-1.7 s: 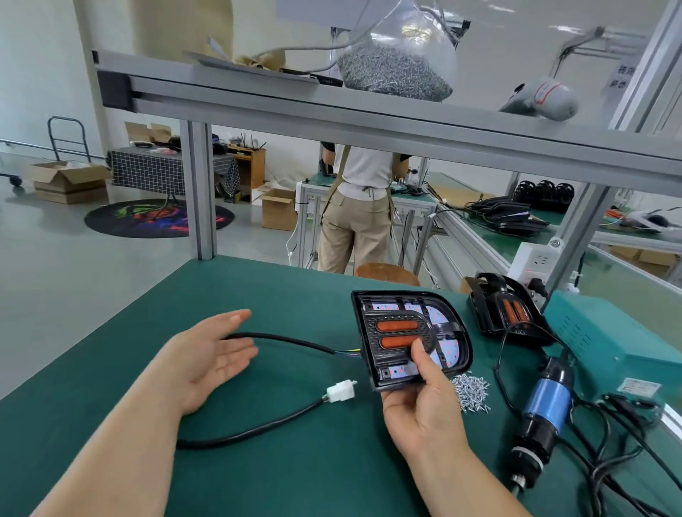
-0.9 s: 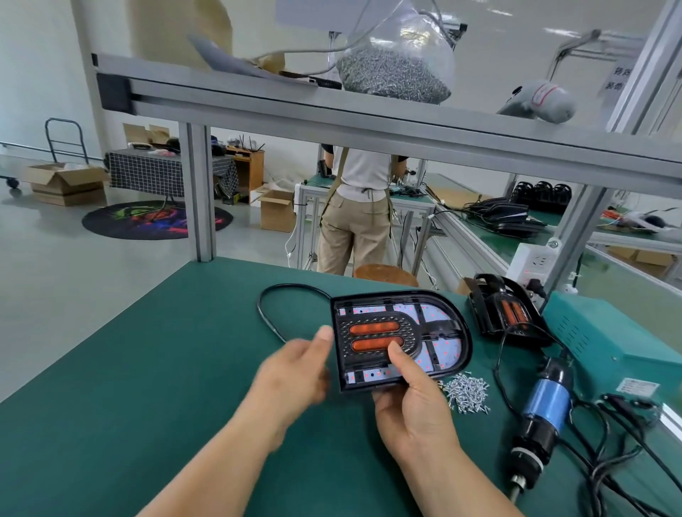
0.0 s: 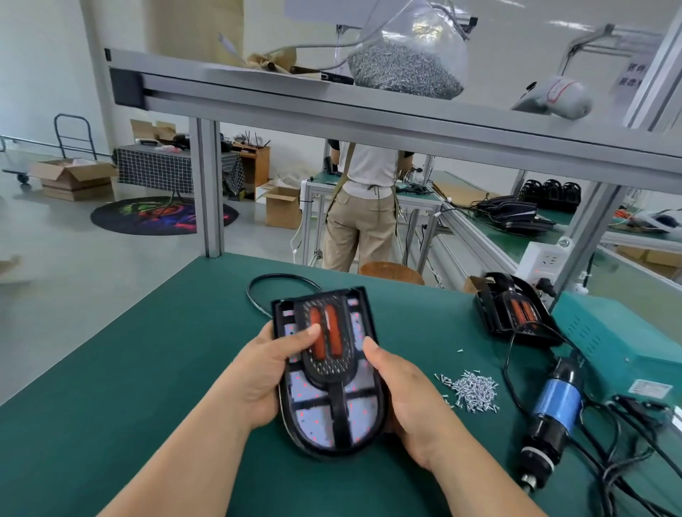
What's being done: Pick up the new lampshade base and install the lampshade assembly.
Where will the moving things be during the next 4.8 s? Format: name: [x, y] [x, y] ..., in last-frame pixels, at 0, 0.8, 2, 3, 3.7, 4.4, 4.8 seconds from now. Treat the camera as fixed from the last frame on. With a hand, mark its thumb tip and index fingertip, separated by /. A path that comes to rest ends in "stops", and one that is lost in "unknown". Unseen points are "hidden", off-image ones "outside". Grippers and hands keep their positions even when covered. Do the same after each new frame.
black lamp base with orange reflectors and cable: [330, 370] [355, 375] [357, 407] [343, 372] [355, 389] stops
left hand: [321, 335]/[320, 323] [363, 381]/[362, 358] [273, 318]/[266, 317] [347, 371]/[347, 361] [357, 357]/[360, 369] [344, 349]/[346, 349] [345, 348]/[348, 350]
right hand: [351, 341]/[335, 364] [369, 353]/[350, 355] [348, 370]/[379, 333] [326, 398]/[354, 363] [369, 362]/[360, 363] [380, 349]/[362, 352] [379, 350]/[363, 357]

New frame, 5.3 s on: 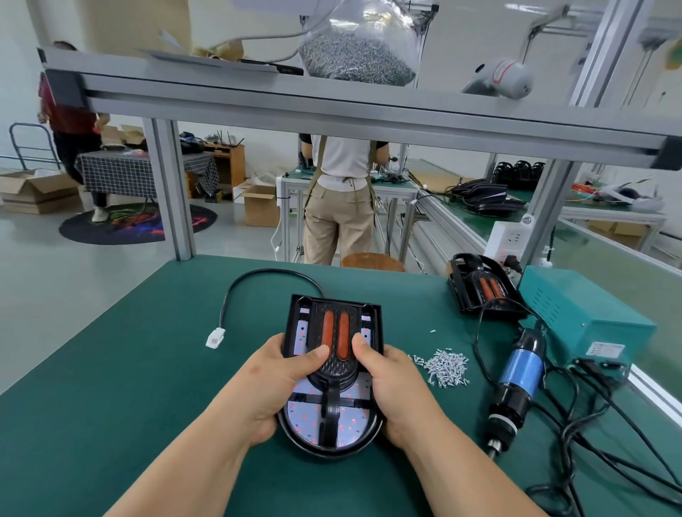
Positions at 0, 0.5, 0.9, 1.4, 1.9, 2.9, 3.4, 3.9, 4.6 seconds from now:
black lamp base with orange reflectors and cable: [334, 374] [318, 358] [318, 357] [322, 384] [325, 379] [325, 382] [303, 394] [320, 343] [314, 356]
left hand: [329, 351]/[328, 344] [312, 337]/[312, 335] [316, 336]/[314, 339] [322, 356]/[323, 358] [326, 348]/[327, 355] [316, 335]/[325, 349] [300, 324]/[314, 340] [298, 353]/[291, 331] [296, 366]/[282, 329]
right hand: [349, 337]/[332, 347] [312, 372]/[327, 351] [311, 361]/[329, 346] [334, 350]/[328, 355] [337, 343]/[330, 352] [343, 334]/[327, 346] [343, 333]/[337, 353] [372, 326]/[351, 331] [353, 336]/[341, 334]

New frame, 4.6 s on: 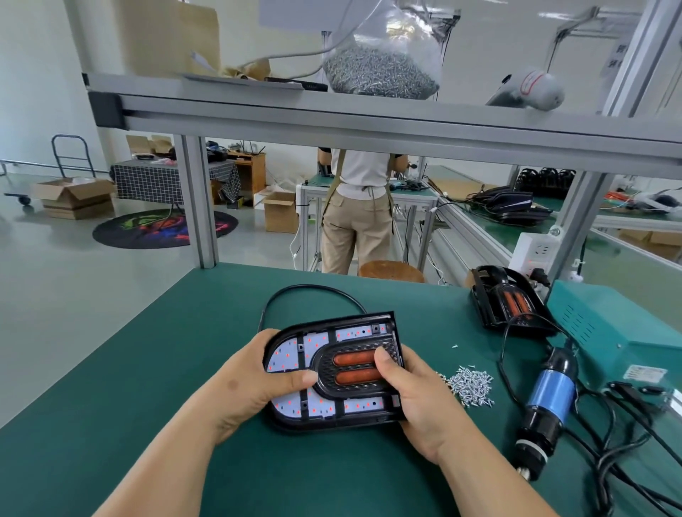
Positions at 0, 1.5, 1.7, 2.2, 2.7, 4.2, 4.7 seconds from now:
black lamp base with orange reflectors and cable: [334, 370] [334, 366] [334, 366] [332, 363] [334, 359] [344, 380] [334, 368]
left hand: [316, 381]/[302, 341] [314, 362]/[311, 349] [313, 362]/[312, 350] [308, 357]/[307, 351] [311, 349]/[309, 347] [337, 361]/[347, 364] [325, 350]/[334, 353]
right hand: [374, 351]/[361, 348] [378, 337]/[355, 345] [379, 336]/[355, 347] [363, 362]/[356, 356] [368, 349]/[353, 355] [362, 356]/[357, 354] [348, 362]/[347, 366]

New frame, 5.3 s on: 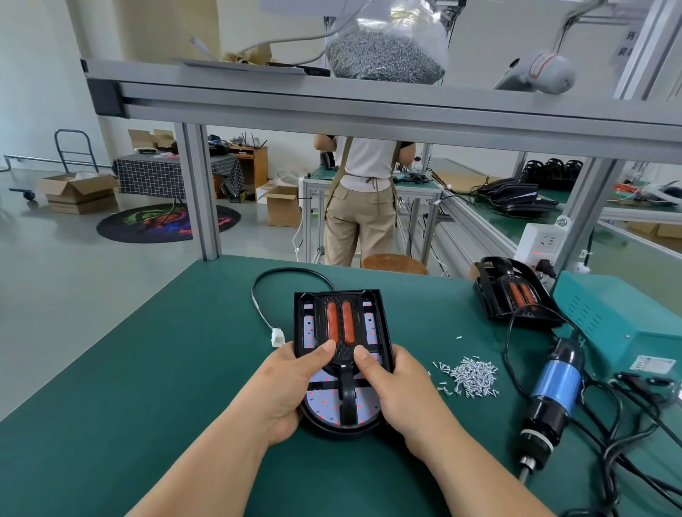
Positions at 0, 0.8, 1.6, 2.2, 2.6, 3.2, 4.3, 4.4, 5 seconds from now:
black lamp base with orange reflectors and cable: [342, 360] [344, 357] [347, 350] [347, 348] [336, 359] [342, 376] [350, 390] [350, 391] [356, 399]
left hand: [335, 345]/[345, 344] [349, 357]/[348, 341] [338, 392]/[343, 349] [340, 389]/[344, 347] [333, 340]/[342, 337] [346, 349]/[347, 341] [346, 348]/[350, 356] [345, 347]/[351, 356] [338, 364]/[349, 360]
right hand: [355, 345]/[357, 351] [356, 342]/[358, 349] [361, 361]/[368, 348] [361, 358]/[371, 344] [354, 369]/[362, 351] [358, 347]/[349, 351] [371, 336]/[357, 346] [372, 336]/[357, 346] [405, 315]/[414, 337]

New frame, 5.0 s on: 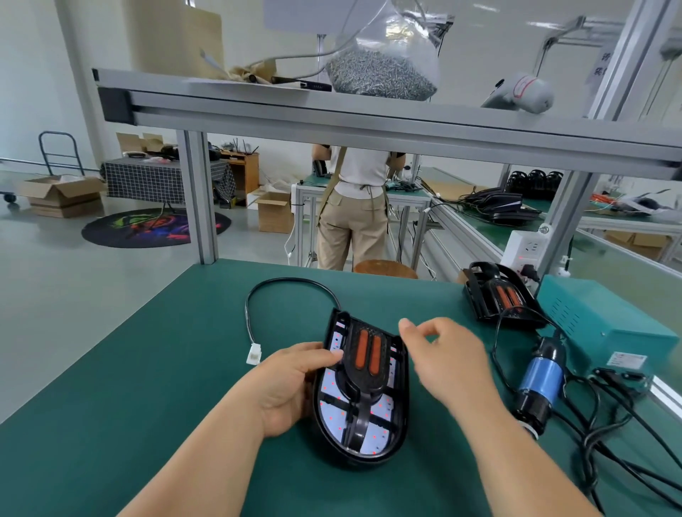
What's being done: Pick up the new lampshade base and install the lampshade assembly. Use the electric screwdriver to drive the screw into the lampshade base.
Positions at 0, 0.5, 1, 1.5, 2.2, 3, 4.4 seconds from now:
black lamp base with orange reflectors and cable: [361, 387] [364, 389] [377, 405] [385, 401] [488, 413] stops
blue and black electric screwdriver: [540, 384] [537, 389] [544, 381] [567, 347] [650, 353] [666, 357] [664, 383]
left hand: [338, 362]/[348, 359] [333, 382]/[349, 360] [334, 387]/[348, 366] [350, 392]/[340, 358] [406, 333]/[413, 337] [453, 358]/[445, 369] [479, 372]/[489, 375]
right hand: [401, 315]/[409, 336] [524, 350]/[556, 389] [514, 380]/[542, 399] [585, 324]/[533, 336] [602, 326]/[606, 322] [681, 332]/[625, 325] [674, 341]/[644, 353]

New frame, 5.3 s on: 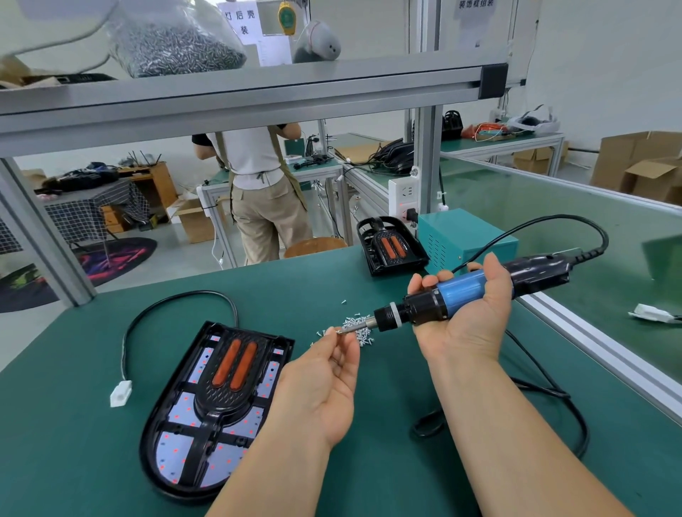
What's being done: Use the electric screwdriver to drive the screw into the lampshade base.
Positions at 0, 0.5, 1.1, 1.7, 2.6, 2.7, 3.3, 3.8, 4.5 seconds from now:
black lamp base with orange reflectors and cable: [216, 406] [216, 406] [216, 406] [216, 406] [235, 406] [235, 407] [223, 413] [216, 425] [210, 428]
blue and black electric screwdriver: [462, 294] [461, 294] [460, 296] [465, 297] [422, 296] [421, 296] [399, 295] [408, 295] [402, 298]
small silver screw: [336, 332] [335, 333] [338, 335] [344, 329] [326, 369] [325, 370] [314, 377] stops
left hand: [341, 331]/[346, 334] [340, 332]/[346, 338] [317, 339]/[343, 340] [241, 301]/[220, 283] [281, 399]/[279, 350] [277, 395]/[278, 348] [287, 390]/[283, 334] [283, 392]/[281, 347] [284, 392]/[279, 352]
right hand: [480, 252]/[463, 269] [478, 252]/[461, 269] [479, 253]/[462, 272] [484, 256]/[467, 275] [415, 254]/[414, 269] [412, 256]/[410, 269] [377, 263]/[388, 263] [386, 264]/[400, 264] [383, 270]/[393, 270]

